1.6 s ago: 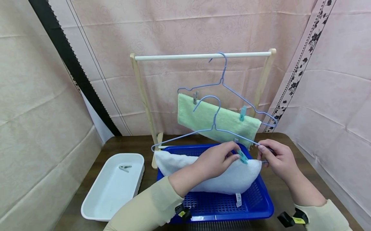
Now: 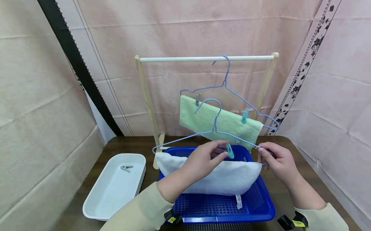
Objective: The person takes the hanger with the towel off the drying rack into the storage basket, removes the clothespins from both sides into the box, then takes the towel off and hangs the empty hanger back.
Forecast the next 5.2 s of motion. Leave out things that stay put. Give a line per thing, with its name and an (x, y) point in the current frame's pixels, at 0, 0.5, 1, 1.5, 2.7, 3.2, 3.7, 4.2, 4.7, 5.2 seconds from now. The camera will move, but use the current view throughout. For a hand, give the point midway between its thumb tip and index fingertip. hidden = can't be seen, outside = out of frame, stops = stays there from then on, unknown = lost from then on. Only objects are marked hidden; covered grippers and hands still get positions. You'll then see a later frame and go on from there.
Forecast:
teal clothespin: (230, 151) (224, 153) (216, 151) (206, 151) (183, 153) (174, 156) (161, 159) (152, 162) (142, 166) (134, 168)
left hand: (228, 149) (224, 150) (216, 150) (207, 150) (184, 153) (175, 157) (162, 160) (154, 163) (146, 166) (139, 167)

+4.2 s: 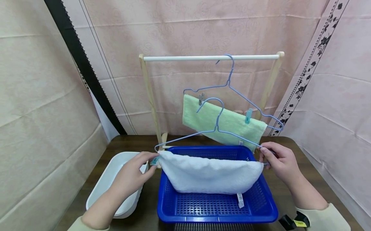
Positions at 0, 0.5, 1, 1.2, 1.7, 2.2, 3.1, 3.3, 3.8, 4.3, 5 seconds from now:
teal clothespin: (155, 161) (145, 164) (137, 166) (134, 167) (130, 172) (125, 177) (126, 177) (126, 177) (127, 177) (126, 178) hidden
left hand: (157, 161) (148, 165) (141, 165) (138, 167) (133, 172) (128, 176) stops

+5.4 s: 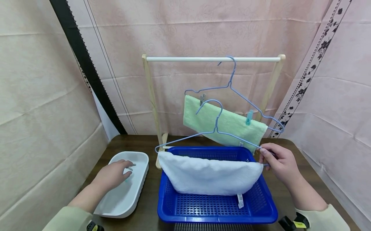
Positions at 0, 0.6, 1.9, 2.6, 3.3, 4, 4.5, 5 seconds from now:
left hand: (131, 170) (144, 166) (162, 157) (164, 159) (166, 162) (169, 168) (171, 171) (172, 174)

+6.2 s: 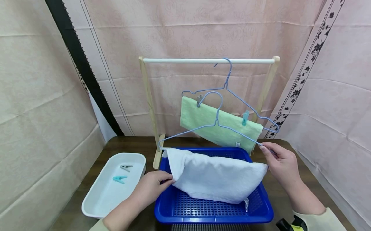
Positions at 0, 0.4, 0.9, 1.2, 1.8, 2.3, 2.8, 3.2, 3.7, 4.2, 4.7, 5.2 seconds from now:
left hand: (173, 182) (173, 182) (171, 183) (171, 184) (171, 180) (168, 171) (166, 156) (165, 152) (167, 154) (168, 160) (169, 165) (171, 169)

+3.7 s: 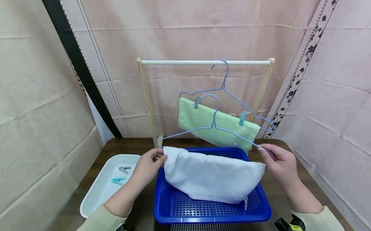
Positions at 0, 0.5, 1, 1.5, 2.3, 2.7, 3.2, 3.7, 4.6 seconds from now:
left hand: (165, 155) (166, 161) (168, 166) (170, 169) (173, 174) (174, 177) (173, 179) (175, 182) (177, 187)

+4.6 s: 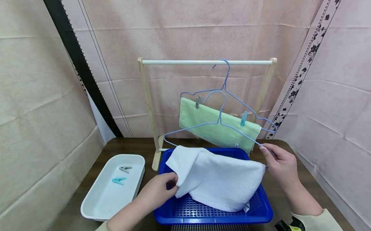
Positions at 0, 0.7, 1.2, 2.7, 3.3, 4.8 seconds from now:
blue wire hanger: (219, 123) (219, 123) (218, 123) (214, 126) (213, 128) (216, 125)
left hand: (177, 187) (177, 185) (171, 176) (172, 154) (173, 156) (176, 170)

